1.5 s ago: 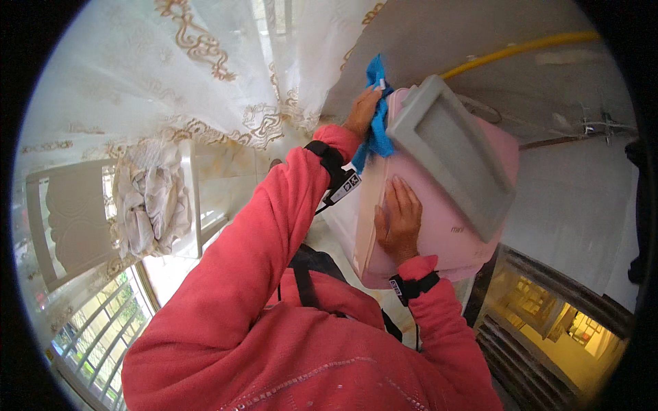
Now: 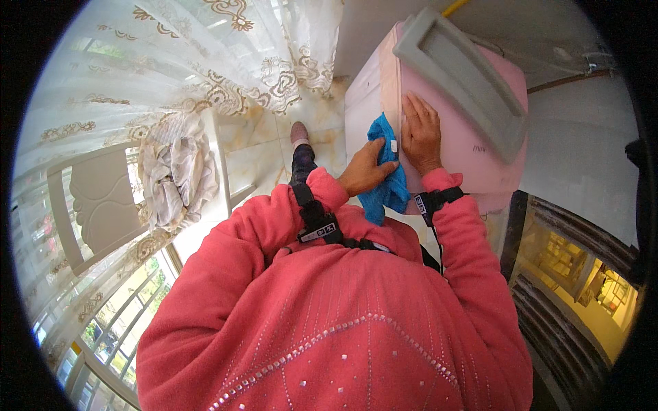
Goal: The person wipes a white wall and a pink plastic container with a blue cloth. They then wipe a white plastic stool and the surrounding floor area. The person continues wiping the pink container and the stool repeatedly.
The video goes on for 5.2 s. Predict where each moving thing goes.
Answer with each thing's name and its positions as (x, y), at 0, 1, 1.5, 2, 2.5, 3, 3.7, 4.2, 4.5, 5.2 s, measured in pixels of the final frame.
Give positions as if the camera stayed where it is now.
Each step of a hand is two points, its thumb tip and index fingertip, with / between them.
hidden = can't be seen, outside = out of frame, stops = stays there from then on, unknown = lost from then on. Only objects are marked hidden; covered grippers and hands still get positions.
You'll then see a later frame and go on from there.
blue cloth: (386, 173) (379, 173) (394, 114) (400, 127) (402, 146) (402, 107) (412, 124) stops
left hand: (395, 166)/(384, 142) (395, 155)/(378, 139) (402, 130)/(405, 111) (411, 150)/(406, 142) (407, 183)/(408, 170) (401, 117)/(416, 96) (396, 153)/(423, 112) (394, 151)/(426, 107) (396, 151)/(427, 109) (376, 144)/(382, 115)
right hand: (406, 118)/(407, 98) (429, 154)/(433, 142) (425, 156)/(431, 142) (423, 157)/(431, 143) (422, 159)/(433, 145) (432, 156)/(435, 145) (407, 138)/(421, 120) (401, 138)/(418, 117) (399, 138)/(419, 117) (393, 142)/(418, 115)

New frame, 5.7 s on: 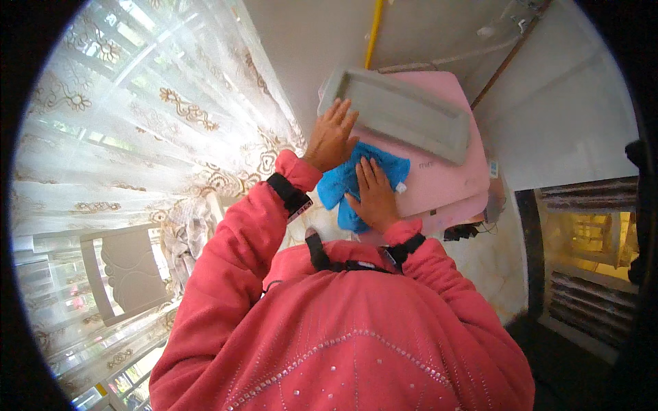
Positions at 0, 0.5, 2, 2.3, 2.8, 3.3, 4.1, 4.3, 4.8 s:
blue cloth: (362, 182) (406, 187) (441, 121) (438, 159) (395, 184) (393, 176) (395, 192) (370, 200) (371, 204)
gray rectangular plastic tray: (397, 113) (396, 112) (364, 105) (369, 107) stops
left hand: (355, 138)/(356, 112) (366, 146)/(375, 125) (367, 149)/(364, 129) (367, 150)/(365, 133) (357, 152)/(359, 132) (342, 148)/(346, 129) (363, 232)/(369, 216) (338, 237)/(340, 230) (357, 221)/(343, 198)
right hand: (351, 193)/(361, 165) (417, 201)/(430, 179) (453, 121)/(457, 116) (449, 171)/(456, 160) (408, 212)/(409, 192) (405, 191)/(394, 175) (411, 214)/(402, 196) (396, 214)/(382, 201) (361, 212)/(363, 190)

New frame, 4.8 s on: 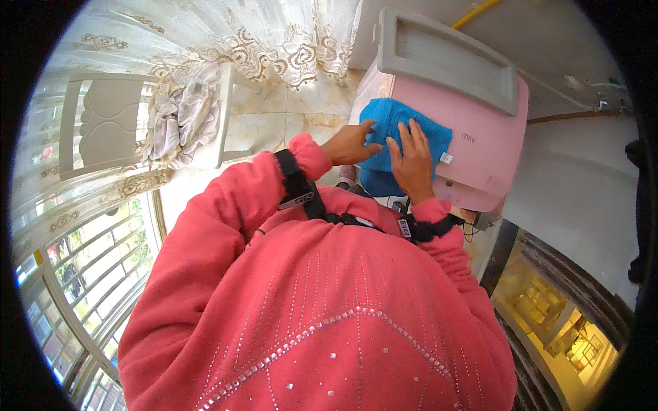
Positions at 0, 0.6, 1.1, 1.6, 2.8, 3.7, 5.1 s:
blue cloth: (399, 142) (402, 127) (402, 130) (406, 128) (467, 150) (485, 114) (465, 173)
left hand: (375, 151)/(371, 122) (393, 155)/(380, 118) (397, 162)/(382, 124) (395, 163)/(374, 121) (430, 144)/(441, 125) (423, 138)/(432, 114) (439, 134)/(447, 111)
right hand: (388, 144)/(400, 125) (405, 112)/(420, 98) (408, 114)/(422, 99) (398, 114)/(418, 98) (484, 149)/(499, 139) (508, 91)/(515, 81) (472, 199)/(485, 204)

